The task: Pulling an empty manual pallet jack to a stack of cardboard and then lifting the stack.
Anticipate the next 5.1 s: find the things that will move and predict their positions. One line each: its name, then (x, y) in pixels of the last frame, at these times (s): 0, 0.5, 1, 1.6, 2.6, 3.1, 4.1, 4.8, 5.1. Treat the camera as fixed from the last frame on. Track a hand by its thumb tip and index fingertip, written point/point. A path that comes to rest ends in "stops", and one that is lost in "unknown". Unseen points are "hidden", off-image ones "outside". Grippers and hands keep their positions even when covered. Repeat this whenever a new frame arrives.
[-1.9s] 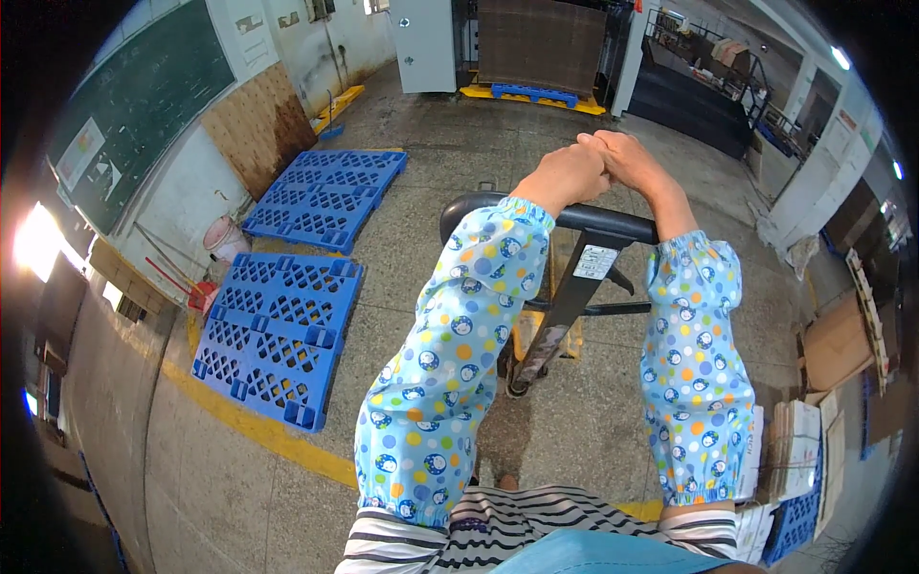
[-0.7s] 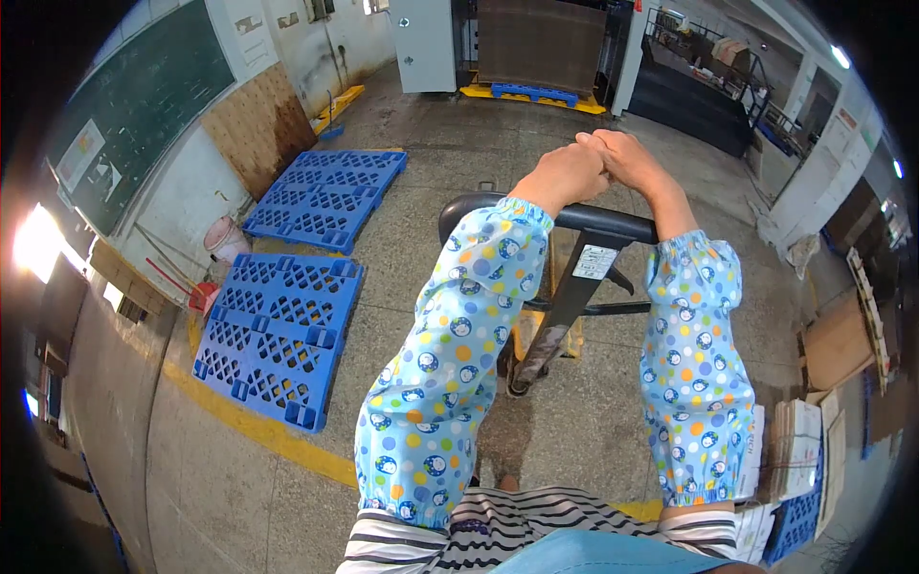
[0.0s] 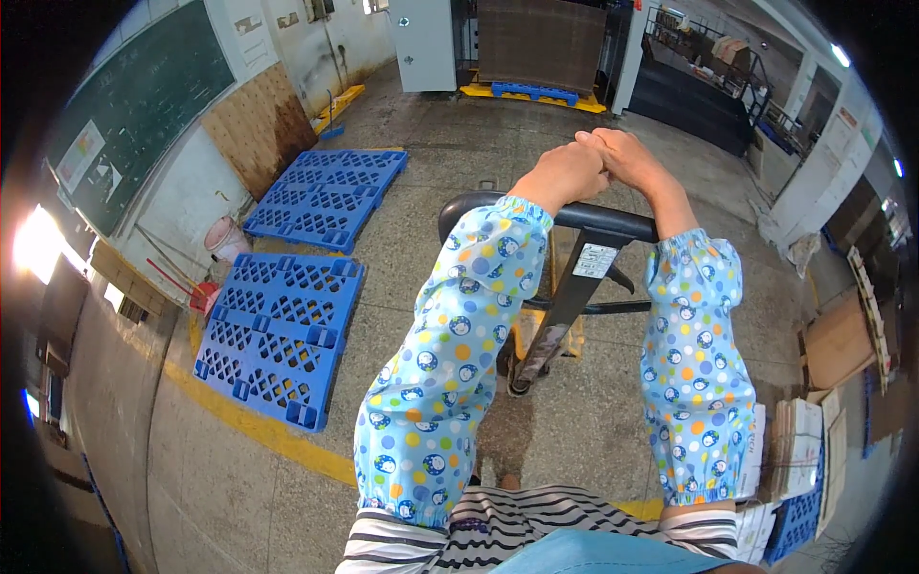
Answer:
yellow manual pallet jack with black handle: (559, 317) (559, 317) (559, 317) (559, 317) (554, 315) (526, 261) (527, 137) (535, 96) (536, 85)
left hand: (603, 184)/(591, 174) (602, 181)/(591, 173) (603, 184)/(590, 175) (603, 182)/(591, 173) (489, 236)/(481, 197) (462, 211)/(458, 184) (456, 84)/(446, 77) (490, 59)/(484, 51) (497, 47)/(490, 41)
right hand: (580, 133)/(595, 158) (581, 133)/(596, 158) (580, 133)/(596, 158) (581, 133)/(595, 157) (711, 225)/(709, 214) (705, 220)/(717, 228) (609, 88)/(595, 90) (569, 61)/(568, 61) (573, 55)/(570, 51)

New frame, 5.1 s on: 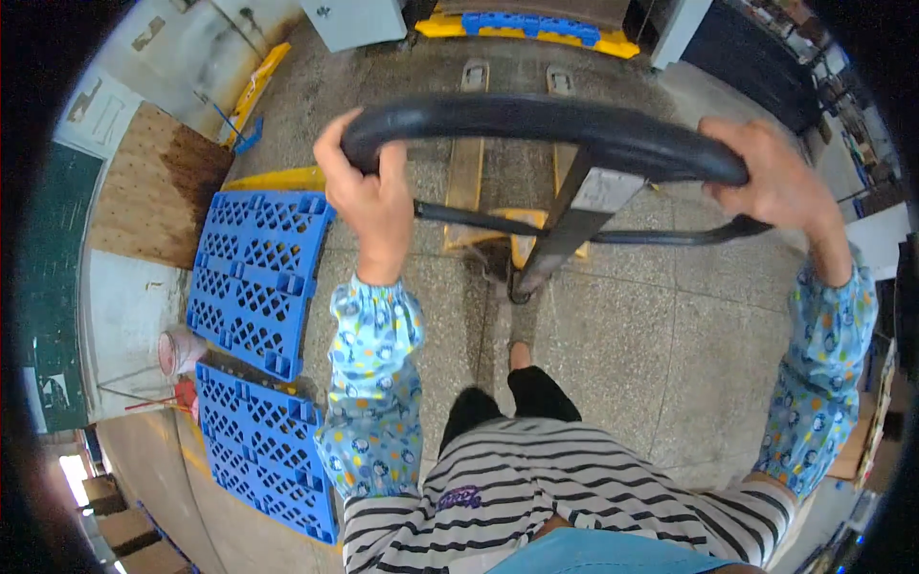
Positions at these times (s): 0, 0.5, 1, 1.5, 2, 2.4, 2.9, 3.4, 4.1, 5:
yellow manual pallet jack with black handle: (553, 241) (531, 112) (515, 56) (519, 38) (523, 16) outside outside (513, 14) (518, 55) (517, 50)
left hand: (391, 138)/(356, 117) outside outside outside outside outside outside (461, 5)/outside (472, 71)/(467, 66) (475, 75)/(471, 71)
right hand: (719, 204)/(712, 166) (666, 32)/(644, 2) outside outside outside outside outside (556, 9)/(560, 2) (551, 81)/(556, 80) (549, 85)/(556, 85)

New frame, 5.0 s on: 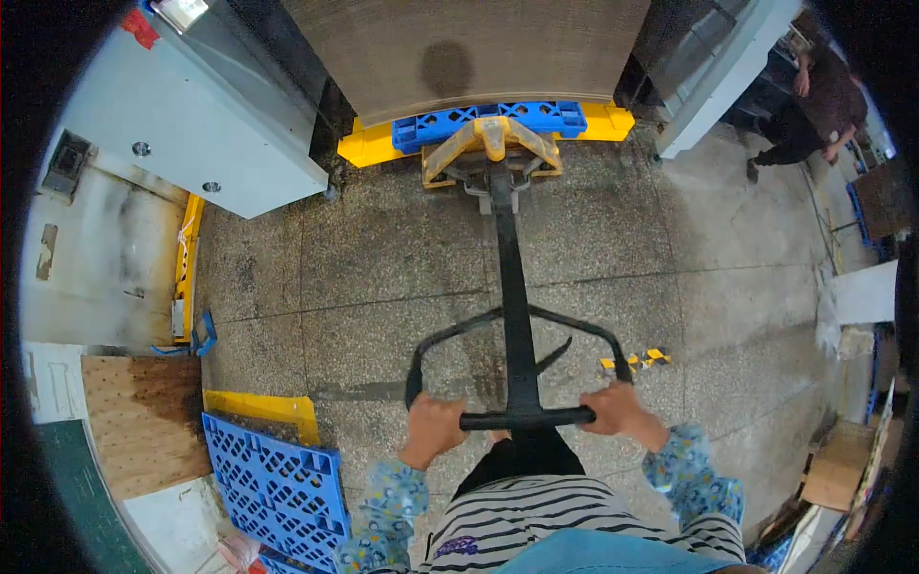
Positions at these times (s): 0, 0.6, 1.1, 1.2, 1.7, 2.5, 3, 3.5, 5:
yellow manual pallet jack with black handle: (505, 230) (495, 247) (499, 245) (507, 251) (503, 252) (499, 253) (499, 257) (503, 268) (519, 428)
stack of cardboard sheets on a blue pallet: (474, 53) (474, 53) (474, 53) (474, 53) (474, 53) (474, 53) (474, 53) (474, 53) (496, 286)
left hand: (467, 430)/(459, 422) (468, 440)/(461, 433) (470, 444)/(463, 437) (467, 441)/(461, 434) (465, 441)/(456, 431) (466, 417)/(458, 408) (465, 408)/(459, 394) (455, 392)/(447, 377) (490, 513)/(483, 507)
right hand: (579, 434)/(589, 417) (560, 442)/(567, 427) (555, 443)/(560, 429) (560, 444)/(562, 428) (554, 445)/(559, 431) (572, 421)/(581, 402) (573, 410)/(582, 391) (571, 390)/(580, 364) (568, 512)/(575, 500)

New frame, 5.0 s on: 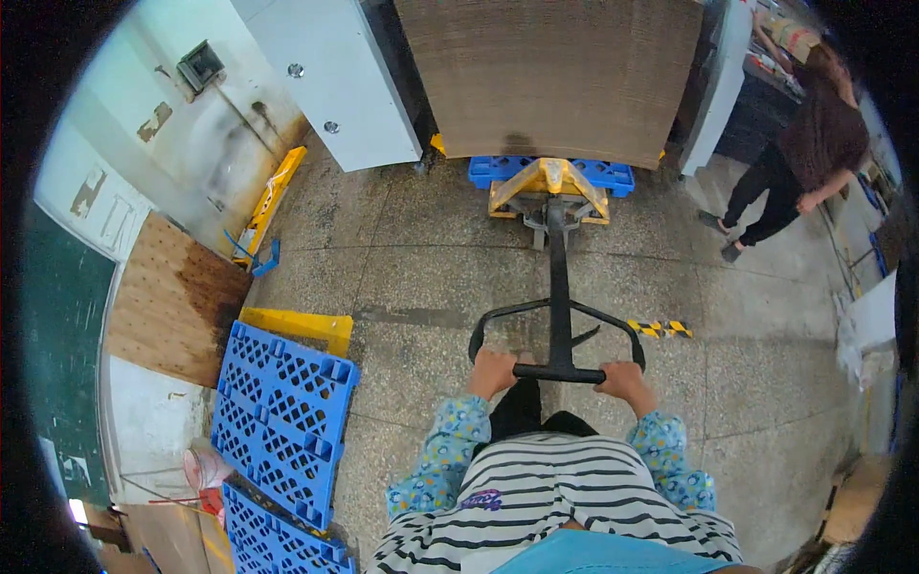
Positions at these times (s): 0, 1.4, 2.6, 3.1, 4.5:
yellow manual pallet jack with black handle: (557, 258) (540, 546) outside outside hidden
stack of cardboard sheets on a blue pallet: (546, 83) (596, 312) outside outside outside
left hand: (516, 372)/(509, 365) outside outside outside unknown
right hand: (598, 388)/(606, 376) outside outside outside unknown

